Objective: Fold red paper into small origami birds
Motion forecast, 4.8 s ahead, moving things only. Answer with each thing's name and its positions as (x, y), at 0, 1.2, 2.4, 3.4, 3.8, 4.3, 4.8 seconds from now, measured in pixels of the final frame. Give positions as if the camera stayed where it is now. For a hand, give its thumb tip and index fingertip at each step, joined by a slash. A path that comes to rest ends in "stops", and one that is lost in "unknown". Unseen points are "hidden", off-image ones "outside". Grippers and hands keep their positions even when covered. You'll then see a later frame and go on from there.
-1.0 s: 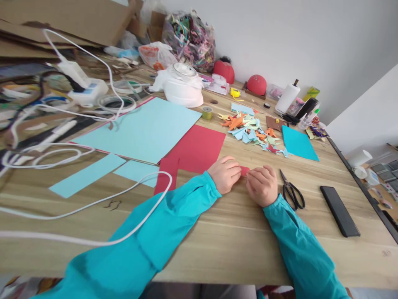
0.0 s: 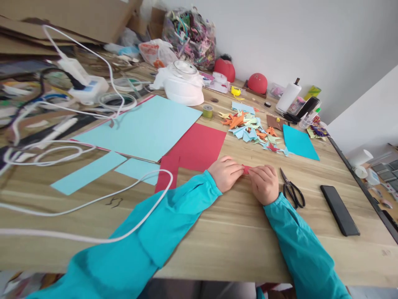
left hand: (243, 172)/(244, 172) (239, 163)/(240, 163) (244, 166)/(242, 165) (241, 168)/(242, 164) (250, 177)/(249, 168) (248, 167)/(244, 168) (246, 164)/(245, 168)
right hand: (252, 175)/(246, 173) (251, 174)/(265, 156) (251, 172)/(253, 173) (255, 172)/(257, 170) (255, 173)/(255, 173) (251, 171)/(250, 179) (251, 170)/(252, 180)

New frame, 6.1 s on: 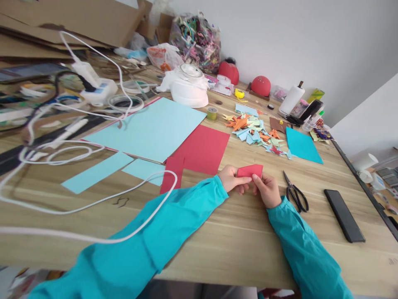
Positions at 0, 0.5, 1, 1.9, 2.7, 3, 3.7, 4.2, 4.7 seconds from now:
small red paper piece: (250, 171) (253, 170) (251, 172) (252, 171) (253, 171) (253, 173) (254, 173) (257, 170) (259, 171)
left hand: (256, 179)/(251, 183) (254, 170)/(246, 184) (248, 167)/(245, 178) (247, 166)/(238, 178) (250, 165)/(240, 177) (256, 174)/(250, 182) (253, 174)/(243, 181) (253, 170)/(245, 177) (251, 169)/(242, 183)
right hand: (253, 175)/(253, 185) (256, 173)/(256, 184) (253, 175)/(255, 186) (256, 173)/(261, 189) (256, 175)/(253, 186) (252, 180)/(251, 187) (251, 179)/(257, 192) (257, 174)/(258, 189) (256, 175)/(256, 188)

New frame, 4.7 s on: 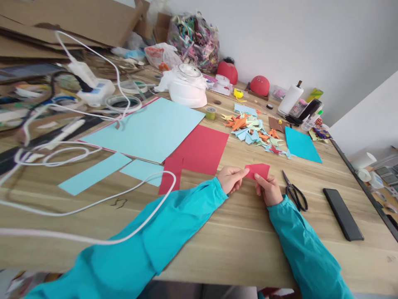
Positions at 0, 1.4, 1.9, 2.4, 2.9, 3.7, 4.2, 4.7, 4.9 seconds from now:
small red paper piece: (257, 171) (252, 183) (253, 181) (255, 177) (254, 178) (248, 181) (247, 184) (244, 189) (244, 190)
left hand: (249, 168)/(241, 183) (251, 174)/(251, 175) (251, 173)/(250, 171) (246, 167)/(247, 165) (246, 172)/(250, 168) (247, 174)/(240, 182) (247, 172)/(243, 178) (243, 180)/(242, 180) (243, 180)/(241, 180)
right hand: (255, 174)/(255, 188) (259, 171)/(256, 178) (261, 169)/(257, 180) (263, 168)/(259, 178) (263, 168)/(257, 176) (242, 188)/(245, 174) (253, 175)/(251, 177) (252, 178)/(250, 180) (252, 178)/(250, 180)

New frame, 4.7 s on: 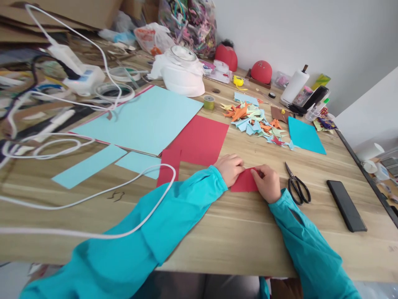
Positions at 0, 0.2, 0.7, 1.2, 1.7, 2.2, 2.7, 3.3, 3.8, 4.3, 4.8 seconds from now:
right hand: (253, 170)/(251, 172) (254, 170)/(251, 172) (254, 171)/(251, 171) (254, 173)/(248, 172) (251, 178)/(248, 177) (252, 178)/(249, 178) (250, 177)/(249, 178) (251, 177)/(249, 177) stops

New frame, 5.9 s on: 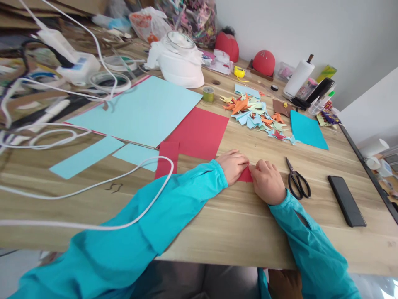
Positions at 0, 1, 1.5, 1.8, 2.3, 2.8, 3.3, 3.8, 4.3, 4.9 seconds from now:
small red paper piece: (246, 175) (252, 174) (250, 173) (250, 173) (253, 174) (253, 170) (247, 167) (244, 167) (243, 166) (250, 171)
left hand: (245, 170)/(250, 167) (247, 174)/(247, 170) (252, 175)/(251, 168) (252, 173)/(251, 169) (250, 173)/(252, 165) (248, 172)/(252, 164) (247, 169)/(248, 158) (244, 167)/(242, 158) (246, 166)/(248, 157) (247, 170)/(249, 169)
right hand: (253, 174)/(249, 169) (260, 183)/(259, 189) (252, 175)/(251, 172) (252, 175)/(250, 177) (259, 178)/(258, 179) (257, 178)/(259, 179) (252, 162)/(250, 158) (250, 166)/(248, 165) (247, 168)/(249, 169) (254, 164)/(249, 163)

